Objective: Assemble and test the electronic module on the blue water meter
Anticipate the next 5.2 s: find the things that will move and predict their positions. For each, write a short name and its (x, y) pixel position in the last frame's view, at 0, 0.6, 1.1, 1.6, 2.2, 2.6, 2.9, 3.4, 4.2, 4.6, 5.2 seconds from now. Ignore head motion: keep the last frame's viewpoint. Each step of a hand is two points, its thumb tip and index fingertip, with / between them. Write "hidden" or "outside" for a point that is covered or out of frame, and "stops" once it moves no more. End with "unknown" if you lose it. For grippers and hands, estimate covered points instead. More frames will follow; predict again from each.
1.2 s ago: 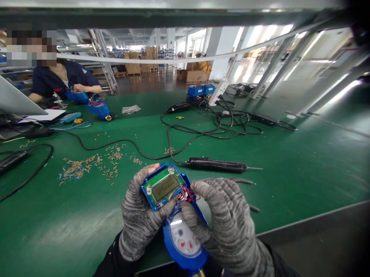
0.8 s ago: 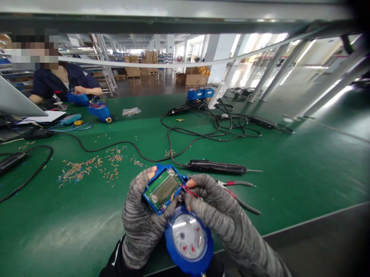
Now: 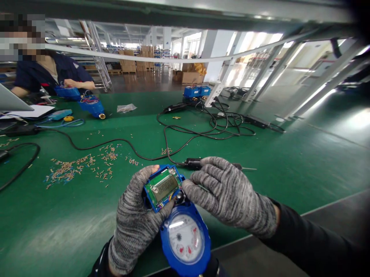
LCD circuit module in blue holder: (164, 187) (161, 186) (160, 186) (164, 189) (160, 186) (158, 187) (160, 190) (166, 193) (166, 195) (166, 194) (167, 189)
left hand: (172, 196)/(155, 170) (171, 195)/(150, 169) (171, 195)/(151, 169) (171, 198)/(155, 172) (172, 201)/(155, 169) (169, 203)/(152, 169) (172, 205)/(154, 170) (177, 211)/(160, 172) (176, 218)/(158, 175) (177, 213)/(159, 174) (179, 201)/(158, 172)
right hand: (190, 186)/(183, 188) (193, 199)/(192, 197) (196, 192)/(187, 188) (186, 177)/(187, 180) (184, 183)/(181, 186) (179, 185)/(175, 186) (170, 193)/(161, 190) (175, 199)/(166, 190) (174, 184)/(183, 182) (177, 175)/(183, 172) (194, 204)/(194, 184)

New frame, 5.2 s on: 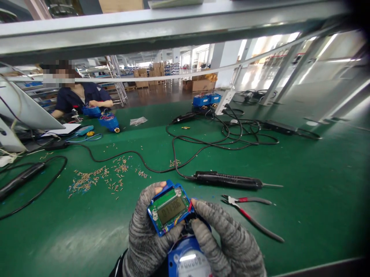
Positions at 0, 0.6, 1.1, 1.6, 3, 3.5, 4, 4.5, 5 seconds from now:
LCD circuit module in blue holder: (170, 209) (153, 182) (158, 183) (163, 190) (163, 186) (166, 180) (171, 184) (161, 177) (172, 176)
blue water meter with round dial: (190, 258) (176, 225) (177, 226) (179, 228) (180, 225) (180, 225) (177, 225) (174, 225) (180, 224)
left hand: (183, 222)/(160, 190) (164, 189)/(147, 169) (167, 191)/(150, 170) (167, 196)/(157, 177) (170, 199)/(158, 171) (152, 199)/(145, 169) unknown
right hand: (200, 228)/(197, 205) (184, 194)/(184, 175) (182, 189)/(179, 179) (184, 188)/(180, 181) (171, 184)/(168, 190) (185, 194)/(179, 183) (177, 189)/(170, 176) (168, 182)/(162, 173) (185, 189)/(181, 179)

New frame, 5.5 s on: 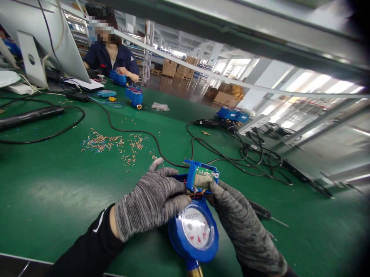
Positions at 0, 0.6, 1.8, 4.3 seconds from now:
LCD circuit module in blue holder: (202, 178) (197, 182) (196, 186) hidden
left hand: (191, 202)/(196, 194) (185, 188)/(182, 182) (176, 196)/(176, 194) (174, 198)/(178, 179)
right hand: (215, 199)/(211, 186) (213, 208)/(209, 195) (215, 203)/(208, 190) unknown

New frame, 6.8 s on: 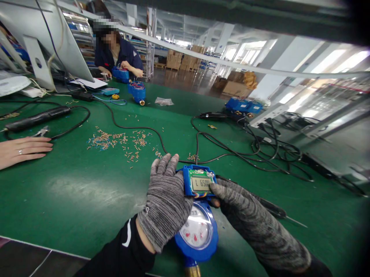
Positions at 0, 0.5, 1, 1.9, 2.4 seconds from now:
blue water meter with round dial: (194, 224) (195, 223) (194, 218) stops
left hand: (187, 190)/(185, 175) (190, 191)/(188, 174) (182, 189)/(180, 184) (173, 188)/(187, 193) (168, 202)/(178, 210)

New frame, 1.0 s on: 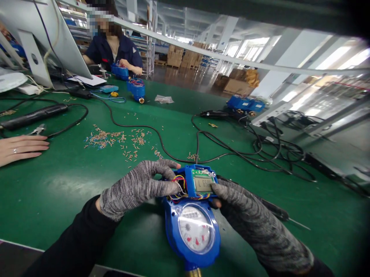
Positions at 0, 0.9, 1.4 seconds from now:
left hand: (181, 191)/(179, 186) (171, 190)/(186, 196) (165, 205)/(176, 213)

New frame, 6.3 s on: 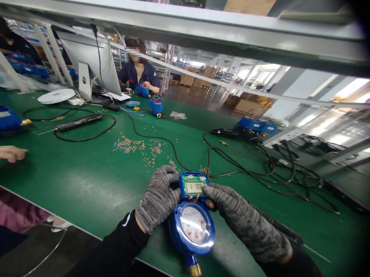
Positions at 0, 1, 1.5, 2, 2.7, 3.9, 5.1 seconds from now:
left hand: (181, 187)/(183, 182) (190, 196)/(189, 182) (188, 196)/(188, 181) (194, 196)/(193, 186) (194, 195)/(191, 187) (191, 195)/(183, 173) (197, 198)/(187, 176)
right hand: (218, 205)/(206, 190) (215, 187)/(203, 198) (207, 184)/(207, 201) (199, 185)/(209, 198) (186, 200)/(185, 169) (192, 212)/(186, 172) (194, 196)/(197, 176)

